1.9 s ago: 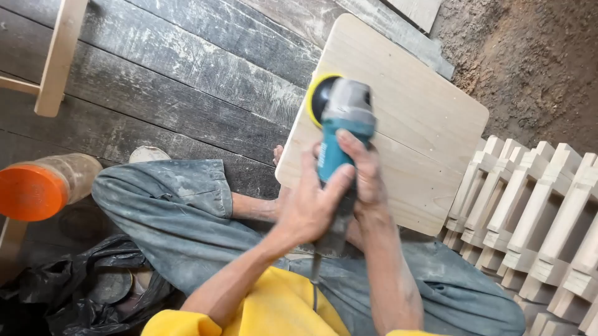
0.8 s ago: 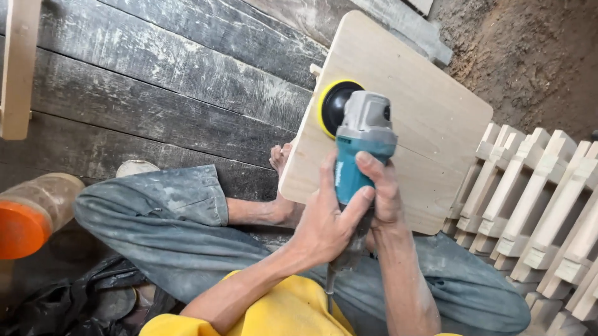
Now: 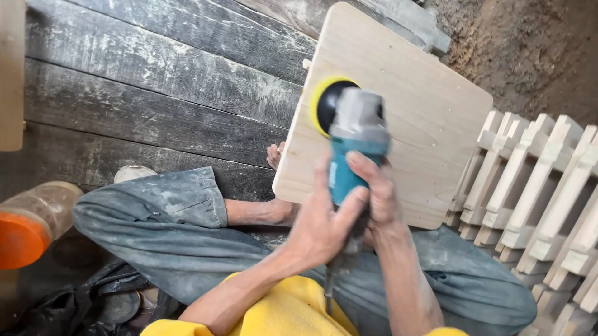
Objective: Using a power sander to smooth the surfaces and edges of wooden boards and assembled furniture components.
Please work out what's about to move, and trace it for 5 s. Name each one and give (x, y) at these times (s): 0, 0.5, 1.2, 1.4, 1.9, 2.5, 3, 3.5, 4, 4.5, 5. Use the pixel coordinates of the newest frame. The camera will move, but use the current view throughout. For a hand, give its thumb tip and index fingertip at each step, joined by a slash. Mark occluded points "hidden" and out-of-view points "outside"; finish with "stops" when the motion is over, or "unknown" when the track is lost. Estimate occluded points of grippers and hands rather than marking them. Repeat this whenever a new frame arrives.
teal power sander with yellow disc: (358, 151) (378, 163) (382, 169) (386, 169) (397, 170) (402, 175) (430, 190) (479, 198) (355, 145) (341, 147) (404, 167)
left hand: (367, 189)/(339, 149) (386, 203)/(361, 163) (390, 206)/(363, 169) (391, 207)/(366, 172) (402, 206)/(375, 172) (407, 210)/(378, 177) (441, 219)/(410, 187) (486, 231)/(455, 198) (368, 179)/(340, 149) (351, 183)/(322, 127) (417, 198)/(387, 165)
right hand: (368, 147)/(359, 146) (380, 158)/(370, 156) (389, 160)/(380, 159) (393, 160)/(383, 159) (406, 160)/(395, 160) (415, 162)/(404, 161) (446, 178)/(431, 178) (478, 180)/(461, 179) (370, 137)/(360, 143) (354, 140)/(353, 147) (393, 156)/(394, 162)

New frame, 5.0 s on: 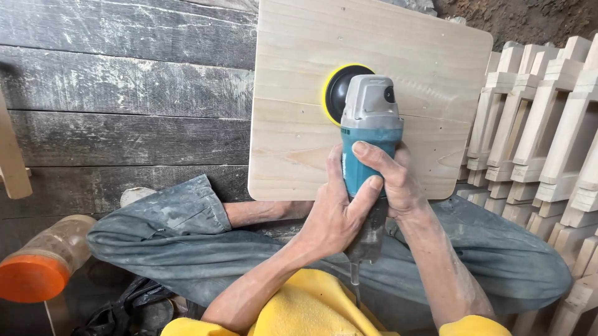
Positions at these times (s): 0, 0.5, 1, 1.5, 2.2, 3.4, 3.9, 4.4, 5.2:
teal power sander with yellow disc: (371, 141) (433, 144) (405, 127) (378, 147) (476, 121) (453, 59) (357, 38) (525, 119) (431, 177)
left hand: (382, 176)/(354, 141) (445, 180)/(411, 152) (417, 168)/(378, 139) (392, 185)/(364, 155) (488, 158)/(448, 129) (470, 96)/(420, 74) (360, 65)/(355, 62) (543, 154)/(495, 134) (445, 211)/(403, 183)
right hand: (353, 132)/(367, 134) (410, 136)/(419, 136) (408, 122)/(396, 119) (347, 156)/(346, 138) (468, 111)/(454, 120) (446, 48)/(427, 45) (342, 36)/(327, 23) (525, 117)/(494, 110) (411, 183)/(399, 166)

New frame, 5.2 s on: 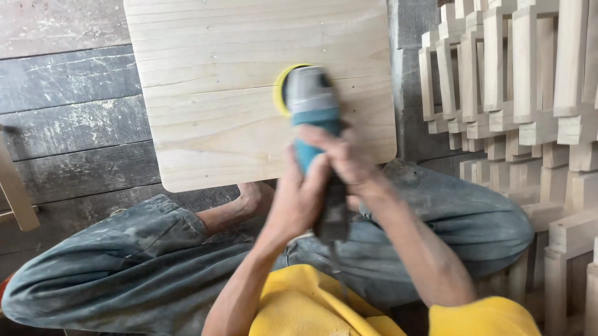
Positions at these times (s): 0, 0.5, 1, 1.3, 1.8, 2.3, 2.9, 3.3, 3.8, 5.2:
teal power sander with yellow disc: (317, 123) (373, 119) (160, 185) (314, 159) (393, 154) (179, 223) (400, 185) (313, 177) (231, 183) (335, 108)
left hand: (332, 154)/(308, 141) (376, 155)/(357, 132) (172, 209)/(165, 189) (326, 198)/(303, 173) (385, 194)/(380, 159) (185, 265)/(174, 231) (405, 228)/(392, 199) (319, 219)/(305, 185) (240, 221)/(227, 194) (335, 144)/(316, 130)
right hand: (279, 130)/(287, 121) (366, 102)/(358, 112) (124, 214)/(146, 192) (295, 171)/(304, 154) (370, 147)/(384, 135) (159, 248)/(177, 217) (397, 192)/(391, 174) (300, 167)/(304, 170) (202, 205)/(225, 177) (368, 95)/(355, 108)

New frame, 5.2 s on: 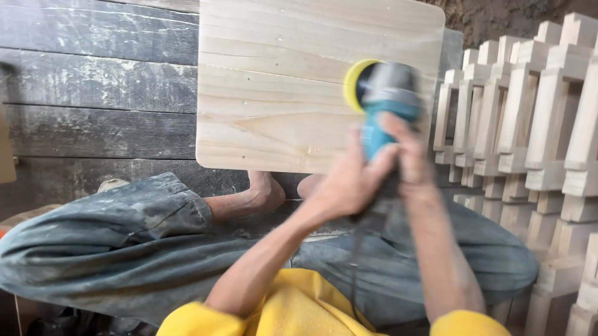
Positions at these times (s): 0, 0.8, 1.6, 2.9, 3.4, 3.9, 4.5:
teal power sander with yellow disc: (389, 116) (192, 165) (242, 188) (212, 141) (234, 124) (235, 116) (317, 108)
left hand: (398, 148)/(365, 133) (204, 202)/(199, 172) (235, 228)/(221, 189) (199, 176)/(201, 144) (223, 162)/(210, 133) (219, 159)/(208, 128) (314, 138)/(302, 122)
right hand: (421, 110)/(397, 121) (150, 164)/(160, 167) (240, 194)/(246, 171) (212, 145)/(218, 135) (242, 131)/(247, 117) (249, 123)/(248, 123) (314, 115)/(314, 104)

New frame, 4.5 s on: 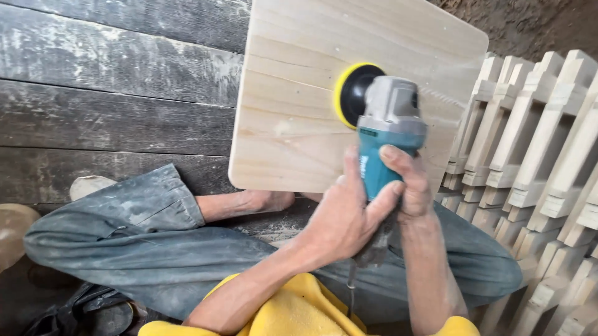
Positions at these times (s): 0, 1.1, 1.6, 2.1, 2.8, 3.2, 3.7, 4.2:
teal power sander with yellow disc: (388, 145) (266, 193) (464, 194) (326, 214) (481, 229) (500, 243) (501, 265) (488, 259)
small wooden folding table: (357, 95) (357, 95) (357, 95) (357, 95) (357, 95) (357, 95) (364, 84) (308, 25)
left hand: (397, 187)/(366, 155) (272, 230)/(260, 211) (471, 237)/(462, 216) (340, 263)/(306, 223) (493, 269)/(460, 238) (387, 212)/(367, 182) (328, 148)/(327, 145) (325, 112)/(353, 79)
right hand: (384, 152)/(373, 131) (251, 212)/(249, 201) (469, 196)/(446, 181) (339, 215)/(334, 197) (477, 229)/(458, 212) (510, 248)/(484, 226) (512, 274)/(486, 245) (499, 265)/(479, 230)

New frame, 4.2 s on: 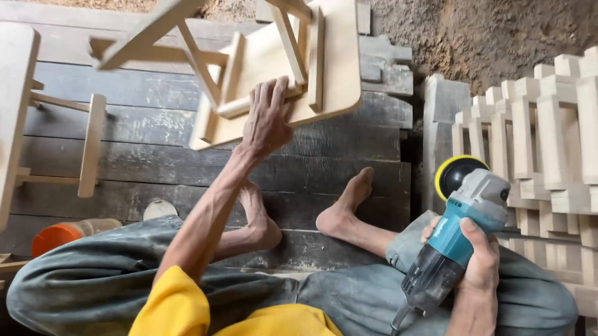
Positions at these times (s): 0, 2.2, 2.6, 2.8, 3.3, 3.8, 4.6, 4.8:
teal power sander with yellow disc: (462, 224) (424, 250) (423, 257) (421, 257) (362, 184) (313, 159) (307, 160) (305, 165)
small wooden folding table: (276, 70) hidden (261, 149) (258, 160) (249, 160) stops
right hand: (465, 221)/(450, 199) (416, 254)/(401, 238) (414, 261)/(401, 244) (414, 262)/(398, 252) (345, 184)/(348, 174) (296, 162)/(302, 163) (292, 158)/(299, 159) (289, 165)/(299, 164)

